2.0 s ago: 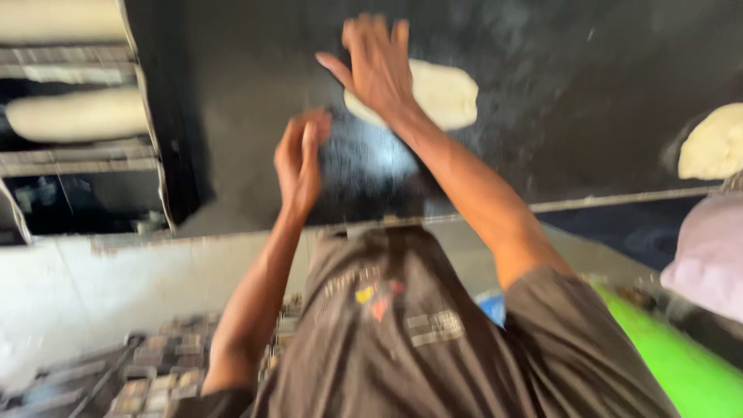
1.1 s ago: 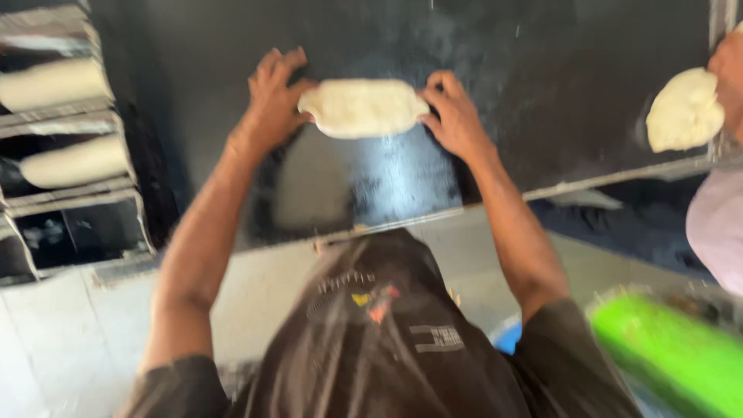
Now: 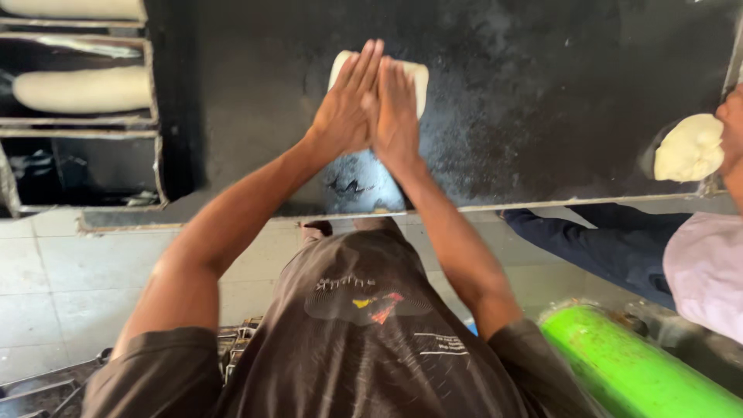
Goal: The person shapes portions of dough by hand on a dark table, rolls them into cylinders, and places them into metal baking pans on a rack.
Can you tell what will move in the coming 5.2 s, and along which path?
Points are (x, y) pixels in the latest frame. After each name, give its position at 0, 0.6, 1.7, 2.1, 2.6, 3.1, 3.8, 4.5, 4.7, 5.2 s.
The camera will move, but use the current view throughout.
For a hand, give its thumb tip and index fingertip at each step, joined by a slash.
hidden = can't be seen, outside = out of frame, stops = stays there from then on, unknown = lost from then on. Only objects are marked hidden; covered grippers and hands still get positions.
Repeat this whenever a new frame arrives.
dough portion: (378, 88) (362, 113) (337, 112) (344, 121) (370, 106) (350, 133) (362, 156) (369, 184) (349, 175) (279, 192)
left hand: (378, 103)/(381, 56) (381, 64)/(367, 13) (353, 142)/(354, 92) (277, 254)/(278, 237) (279, 237)/(280, 220) (374, 168)/(370, 84) (370, 150)/(373, 124) (368, 203)/(361, 110) (319, 188)/(326, 123) (284, 170)/(287, 147)
right hand: (366, 96)/(388, 60) (382, 66)/(387, 30) (363, 124)/(377, 94) (362, 65)/(382, 31) (366, 64)/(386, 33) (352, 134)/(373, 84) (356, 153)/(379, 126) (367, 180)/(395, 112) (383, 191)/(394, 126) (331, 197)/(333, 165)

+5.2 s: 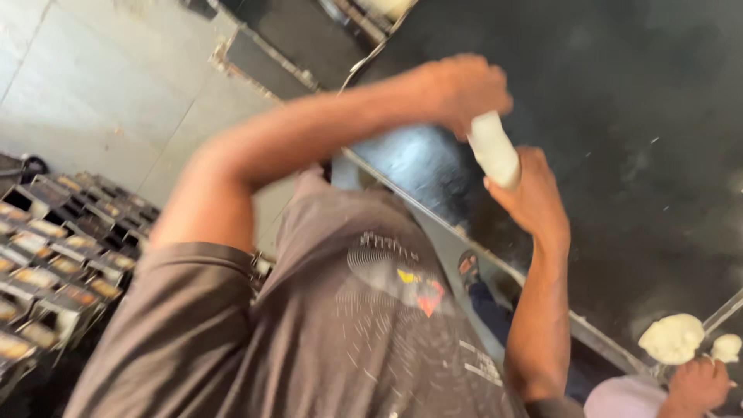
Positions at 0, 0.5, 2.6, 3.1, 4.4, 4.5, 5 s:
dough portion: (492, 145) (316, 23) (299, 31) stops
dough portion: (672, 338) hidden (592, 293) (533, 159) (569, 162) (529, 147) (506, 140)
left hand: (458, 131)/(477, 115) (282, 12)/outside (452, 169)/(470, 162) (502, 147)/(513, 140) (411, 146)/(416, 115) (389, 163)/(393, 131) (461, 107)/(458, 61)
right hand: (485, 179)/(507, 156) (343, 75)/(356, 36) (616, 283)/(624, 298) (614, 192)/(592, 155) (497, 178)/(533, 160) (502, 175)/(525, 153) (500, 79)/(527, 51)

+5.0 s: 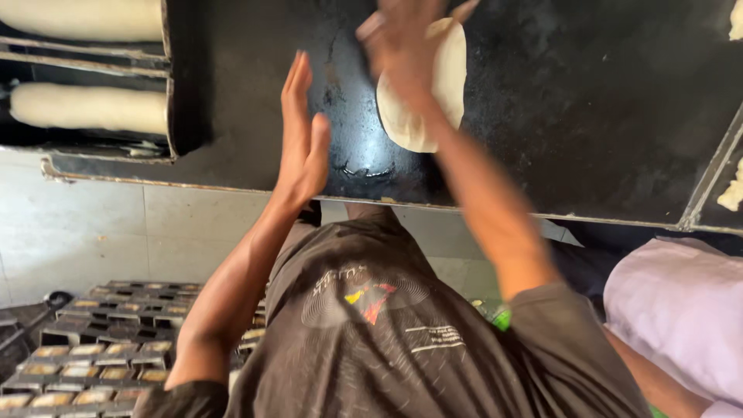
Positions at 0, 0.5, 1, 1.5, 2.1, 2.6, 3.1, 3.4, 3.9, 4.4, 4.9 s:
dough portion: (423, 86) (408, 93) (420, 104) (413, 121) (444, 92) (462, 95) (452, 109) (452, 109) (451, 99) (437, 60) (421, 92)
left hand: (332, 110)/(307, 58) (444, 50)/outside (412, 173)/(428, 88) (384, 174)/(400, 136) (431, 143)/(451, 91) (358, 100)/(365, 95) (457, 25)/(464, 8) (429, 70)/(443, 34) (398, 89)/(396, 66) (342, 25)/(332, 18) (421, 117)/(434, 55)
right hand: (381, 28)/outside (436, 46)/(457, 6) (405, 146)/(440, 91) (424, 184)/(437, 138) (412, 140)/(454, 95) (467, 38)/(483, 31) (545, 72)/(528, 61) (545, 80)/(522, 73) (497, 123)/(514, 100) (535, 81)/(542, 69) (402, 115)/(443, 67)

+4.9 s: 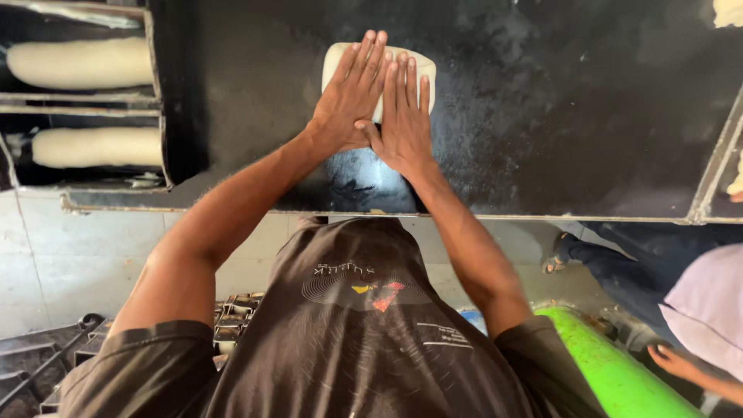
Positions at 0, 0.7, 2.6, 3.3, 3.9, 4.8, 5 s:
dough portion: (378, 81) (370, 115) hidden (394, 62) (377, 108) (377, 104) outside
left hand: (383, 106)/(387, 44) (383, 80)/(375, 23) (257, 186)/(261, 180) (415, 108)/(398, 34) (395, 113)/(391, 73) (336, 105)/(340, 85) outside
right hand: (362, 106)/(397, 56) (381, 70)/(382, 28) unknown

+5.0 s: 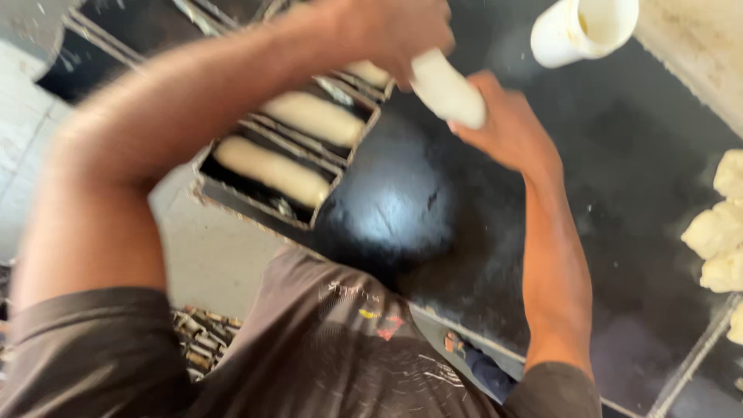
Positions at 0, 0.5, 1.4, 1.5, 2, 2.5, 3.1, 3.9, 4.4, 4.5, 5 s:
dough portion: (272, 171) (272, 171) (272, 171) (272, 171) (302, 263) outside outside hidden hidden hidden hidden
dough portion: (446, 88) outside outside outside (448, 70) (443, 243) hidden hidden hidden hidden hidden
four-loaf metal baking pan: (313, 104) (313, 104) (313, 104) (301, 53) (340, 245) outside outside hidden hidden hidden hidden
four-loaf metal baking pan: (134, 46) (134, 46) (134, 46) (134, 46) hidden hidden hidden hidden (191, 125) (208, 111) (182, 104)
left hand: (412, 79)/(422, 54) outside unknown
right hand: (453, 126)/(469, 92) (402, 25)/outside (408, 46)/(432, 24) (400, 55)/(418, 36) (439, 141)/(438, 131) (502, 329)/(497, 313) outside unknown

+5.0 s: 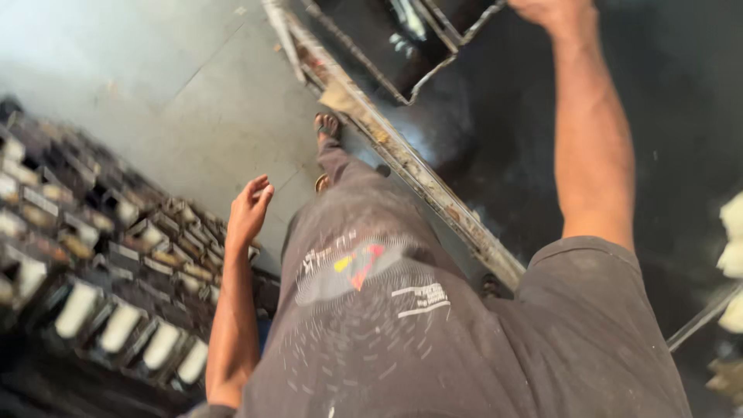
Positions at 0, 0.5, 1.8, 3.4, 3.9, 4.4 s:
dough portion: outside outside outside hidden outside (645, 188)
left hand: (270, 188)/(263, 177) (402, 137)/(412, 128) (490, 13)/outside (493, 24)/outside (514, 14)/outside (500, 19)/outside

